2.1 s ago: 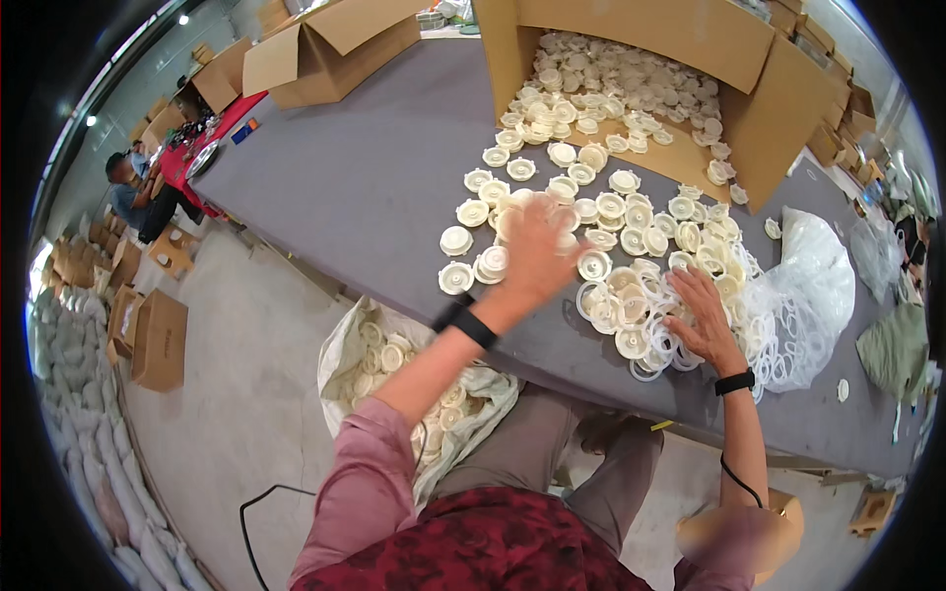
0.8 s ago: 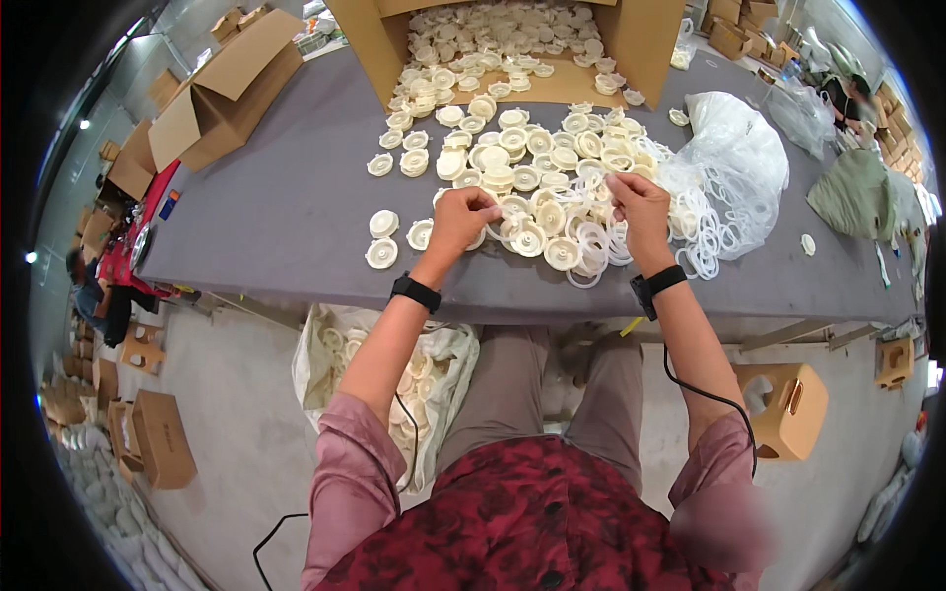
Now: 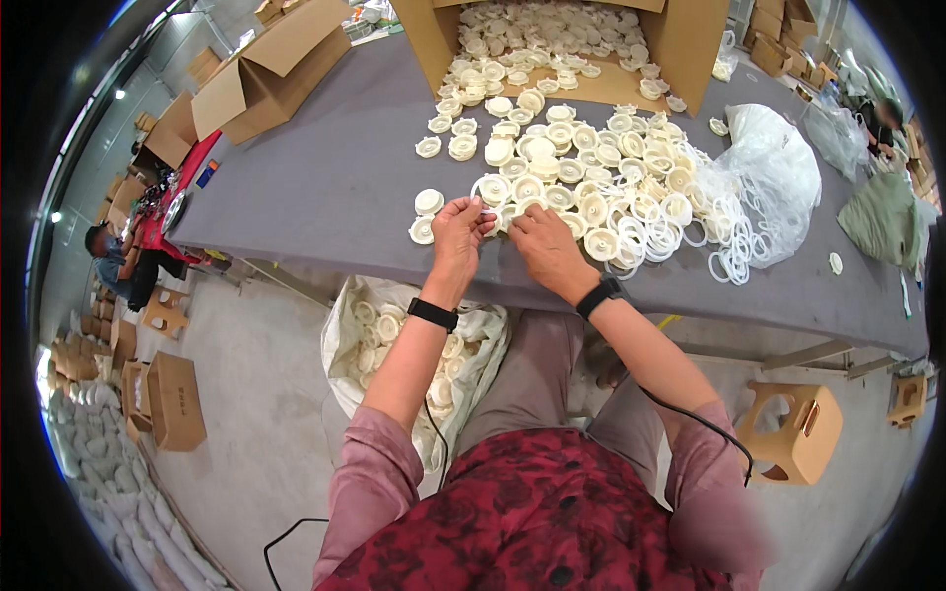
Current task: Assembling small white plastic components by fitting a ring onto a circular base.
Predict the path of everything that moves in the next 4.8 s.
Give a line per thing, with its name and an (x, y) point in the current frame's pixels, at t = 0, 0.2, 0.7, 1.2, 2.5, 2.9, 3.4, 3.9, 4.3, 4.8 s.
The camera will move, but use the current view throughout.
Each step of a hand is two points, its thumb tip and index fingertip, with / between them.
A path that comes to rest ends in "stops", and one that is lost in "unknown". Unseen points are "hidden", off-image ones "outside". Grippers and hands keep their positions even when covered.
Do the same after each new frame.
cream plastic circular base: hidden hidden (561, 194) (566, 240) (601, 309) (591, 325) (600, 322) (607, 320) (599, 334) (584, 348)
thin white ring: (486, 198) (484, 198) (519, 210) (560, 238) (598, 309) (589, 327) (600, 323) (604, 322) (599, 334) (585, 346)
left hand: (477, 199)/(477, 202) (471, 201)/(473, 205) (504, 213)/(504, 216) (545, 235)/(542, 239) (590, 311)/(586, 305) (579, 307)/(575, 306) (584, 319)/(583, 307) (596, 337)/(591, 297) (579, 331)/(584, 311) (574, 330)/(576, 315)
right hand: (522, 242)/(517, 239) (525, 231)/(525, 228) (573, 182)/(578, 185) (586, 228)/(583, 237) (618, 312)/(612, 302) (607, 328)/(602, 318) (627, 322)/(613, 312) (632, 319)/(619, 310) (625, 335)/(614, 327) (603, 357)/(600, 345)

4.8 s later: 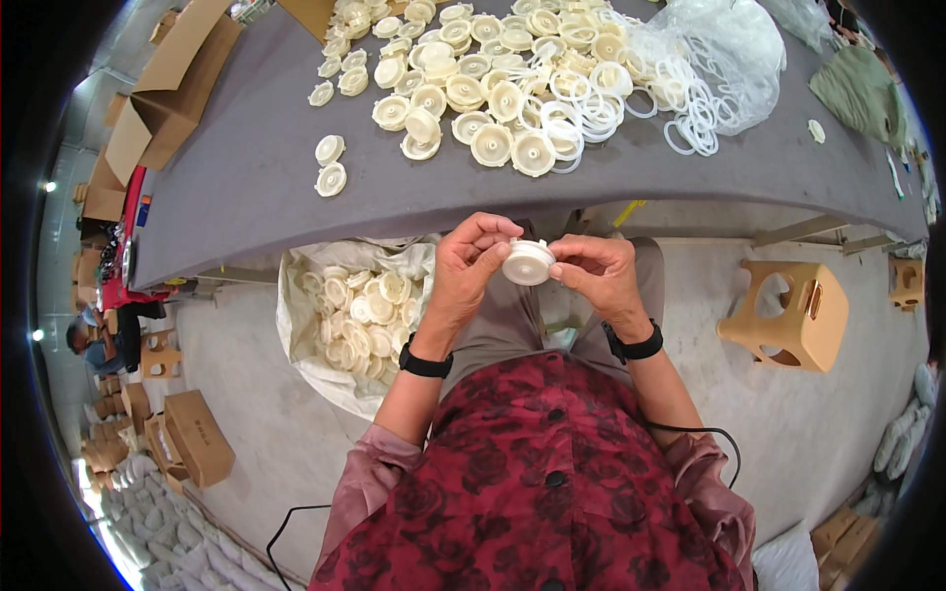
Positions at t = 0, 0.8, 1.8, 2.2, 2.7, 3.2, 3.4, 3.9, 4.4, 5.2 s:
cream plastic circular base: (528, 263) (557, 254) (544, 281) (548, 266) (538, 282) (552, 268) (542, 276) (536, 287) hidden hidden
thin white ring: (528, 260) (557, 253) (544, 278) (548, 265) (538, 279) (552, 266) (542, 273) hidden hidden hidden
cream plastic circular base: (534, 152) (534, 152) (534, 152) (534, 152) (534, 152) (534, 152) (534, 152) (534, 152) (534, 152) (554, 69)
left hand: (508, 245)/(509, 226) (528, 250)/(526, 220) (532, 276)/(531, 242) (522, 278)/(523, 249) (521, 283)/(535, 270) (533, 275)/(533, 241) (523, 277)/(525, 254) (528, 286)/(538, 276) (377, 303)/(373, 285) (488, 168)/(494, 147)
right hand: (554, 268)/(547, 255) (580, 237)/(571, 225) (560, 272)/(547, 254) (574, 261)/(565, 242) (563, 275)/(555, 258) (576, 259)/(568, 249) (568, 270)/(561, 258) (548, 283)/(544, 264) (557, 242)/(555, 213) (573, 78)/(572, 75)

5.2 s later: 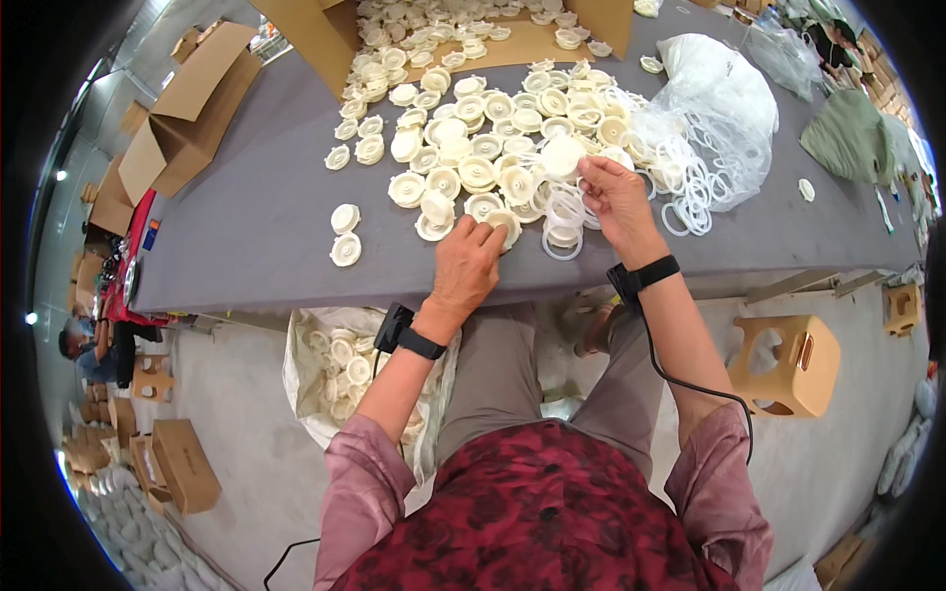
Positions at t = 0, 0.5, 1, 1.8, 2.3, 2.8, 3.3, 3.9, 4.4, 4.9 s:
cream plastic circular base: (563, 158) (620, 182) (622, 229) (603, 258) (568, 301) (518, 332) (531, 327) (532, 327) (533, 321) (537, 321)
thin white ring: hidden (564, 222) (564, 211) (579, 253) (553, 299) (518, 322) (531, 320) (531, 323) (531, 316) (535, 317)
left hand: (497, 251)/(504, 232) (549, 247)/(553, 240) (545, 212)/(541, 213) (581, 276)/(579, 264) (554, 314)/(553, 284) (507, 321)/(502, 304) (519, 323)/(520, 309) (519, 323)/(525, 312) (519, 322)/(520, 310) (521, 314)/(517, 303)
right hand: (580, 167)/(579, 163) (635, 195)/(635, 192) (631, 237)/(632, 232) (592, 271)/(594, 268) (564, 311)/(557, 304) (535, 340)/(530, 300) (539, 331)/(545, 316) (538, 341)/(541, 319) (544, 324)/(551, 311) (553, 334)/(556, 325)

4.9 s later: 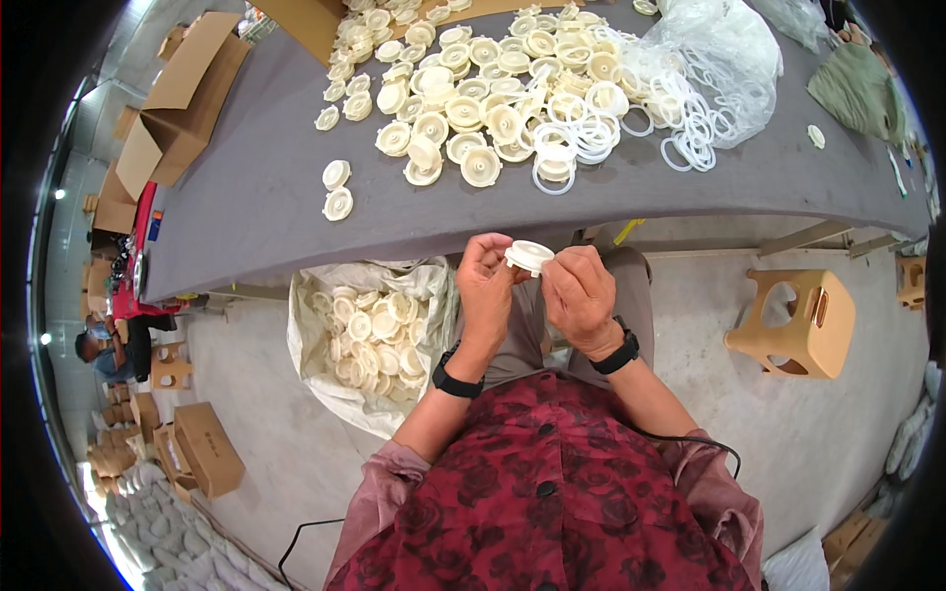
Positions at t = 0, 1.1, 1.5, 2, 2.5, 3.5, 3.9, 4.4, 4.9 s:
cream plastic circular base: (529, 257) (524, 251) (529, 260) (530, 279) (527, 288) (542, 265) (528, 272) (535, 262) (534, 277)
thin white ring: (529, 254) (524, 251) (529, 260) (530, 276) (527, 285) (541, 266) (528, 274) (535, 265) (534, 277)
left hand: (516, 253)/(511, 242) (527, 283)/(504, 229) (507, 277)/(499, 244) (504, 287)/(511, 268) (514, 289)/(524, 281) (517, 272)/(524, 253) (502, 264)/(515, 255) (523, 272)/(523, 243) (519, 285)/(523, 241)
right hand: (549, 271)/(549, 261) (544, 271)/(546, 247) (553, 271)/(550, 256) (558, 270)/(553, 262) (552, 284)/(540, 267) (574, 259)/(560, 253) (556, 271)/(543, 266) (562, 266)/(553, 260) (549, 272)/(540, 251)

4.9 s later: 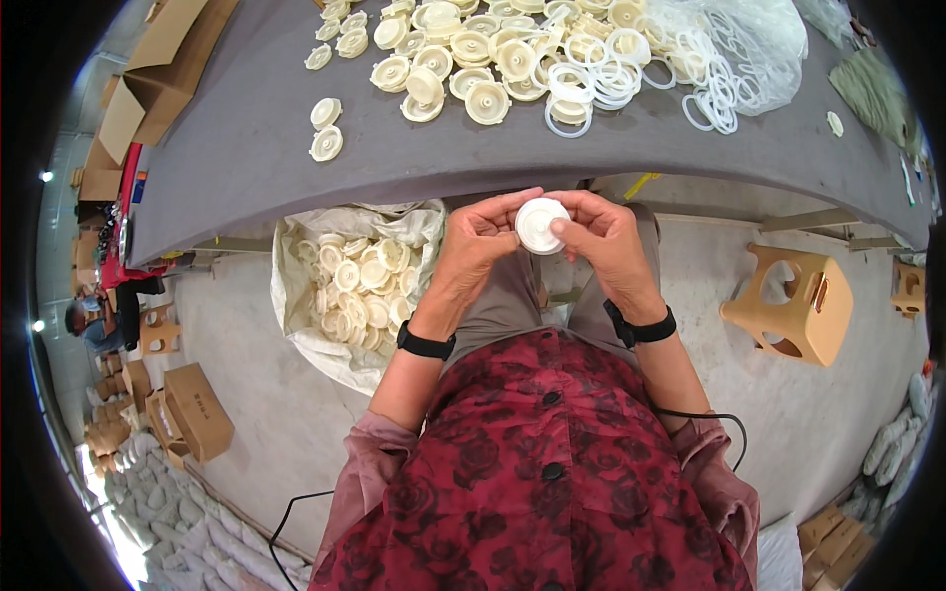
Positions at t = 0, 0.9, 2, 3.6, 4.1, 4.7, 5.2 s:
cream plastic circular base: (542, 225) (543, 216) (553, 225) (549, 244) (537, 238) (338, 273) hidden
left hand: (525, 232)/(530, 185) (551, 234)/(539, 187) (532, 238)/(534, 217) (526, 238)/(538, 210) (528, 241)/(524, 201) (355, 276)/(334, 259) (458, 292)/(445, 274)
right hand: (560, 220)/(550, 197) (560, 218)/(551, 210) (561, 230)/(566, 189) (557, 258)/(557, 227) (551, 258)/(555, 235) (520, 159)/(512, 126) (439, 266)/(423, 253)

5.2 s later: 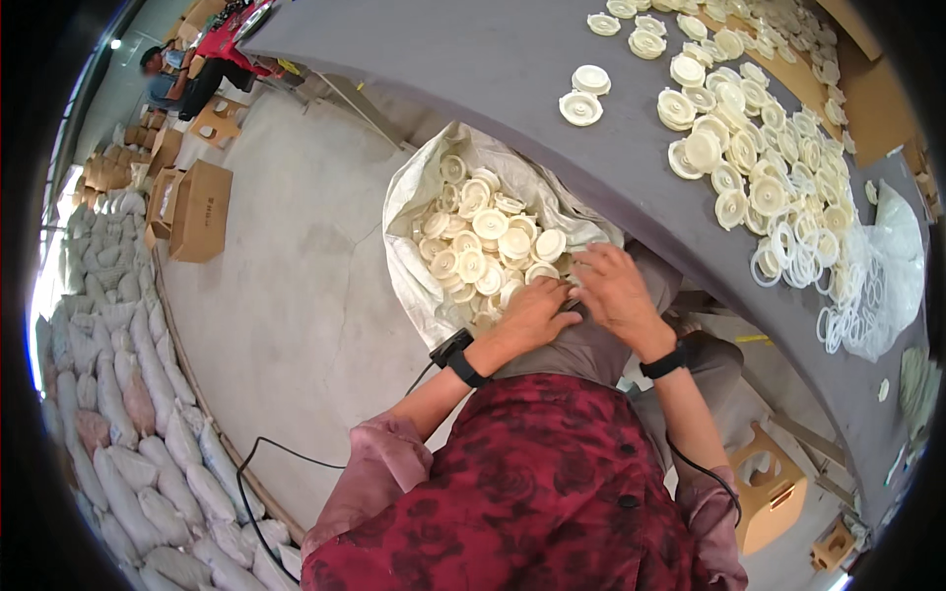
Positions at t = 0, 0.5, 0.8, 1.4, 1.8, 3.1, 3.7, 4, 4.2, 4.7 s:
white woven sack of plastic parts: (488, 239) (490, 247) (484, 244) (472, 256) (467, 257) (460, 275) (468, 276) (487, 277) (482, 265) (482, 265)
left hand: (572, 315)/(570, 291) (550, 211)/(547, 181) (521, 238)/(513, 204) (424, 250)/(412, 219) (502, 281)/(496, 249) (522, 265)/(522, 232) (461, 345)/(473, 331) (532, 314)/(544, 300) (635, 312)/(648, 298) (708, 199)/(701, 181)
right hand: (586, 287)/(582, 267) (598, 295)/(595, 284) (604, 286)/(600, 274) (608, 288)/(603, 277) (609, 288)/(603, 280) (602, 295)/(596, 287) (594, 319)/(594, 299) (749, 287)/(762, 275) (764, 274)/(776, 268) (765, 273)/(769, 267)

